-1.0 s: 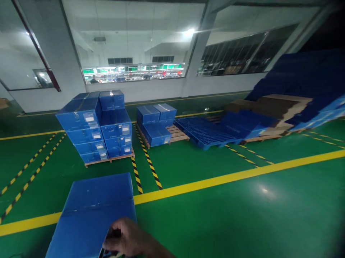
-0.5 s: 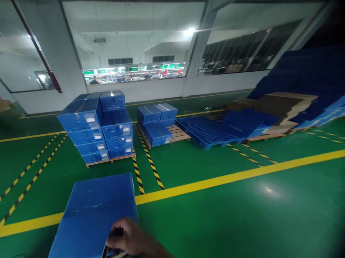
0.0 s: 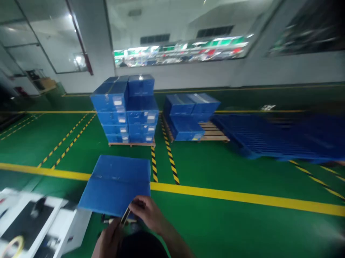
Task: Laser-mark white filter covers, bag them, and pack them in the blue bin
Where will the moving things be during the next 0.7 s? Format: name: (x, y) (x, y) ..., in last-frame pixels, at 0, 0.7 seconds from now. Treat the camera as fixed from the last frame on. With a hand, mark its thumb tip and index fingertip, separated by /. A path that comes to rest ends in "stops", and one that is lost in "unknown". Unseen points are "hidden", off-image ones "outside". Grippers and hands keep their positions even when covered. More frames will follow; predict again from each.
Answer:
right hand: (128, 205)/(131, 209) (122, 207)/(124, 211)

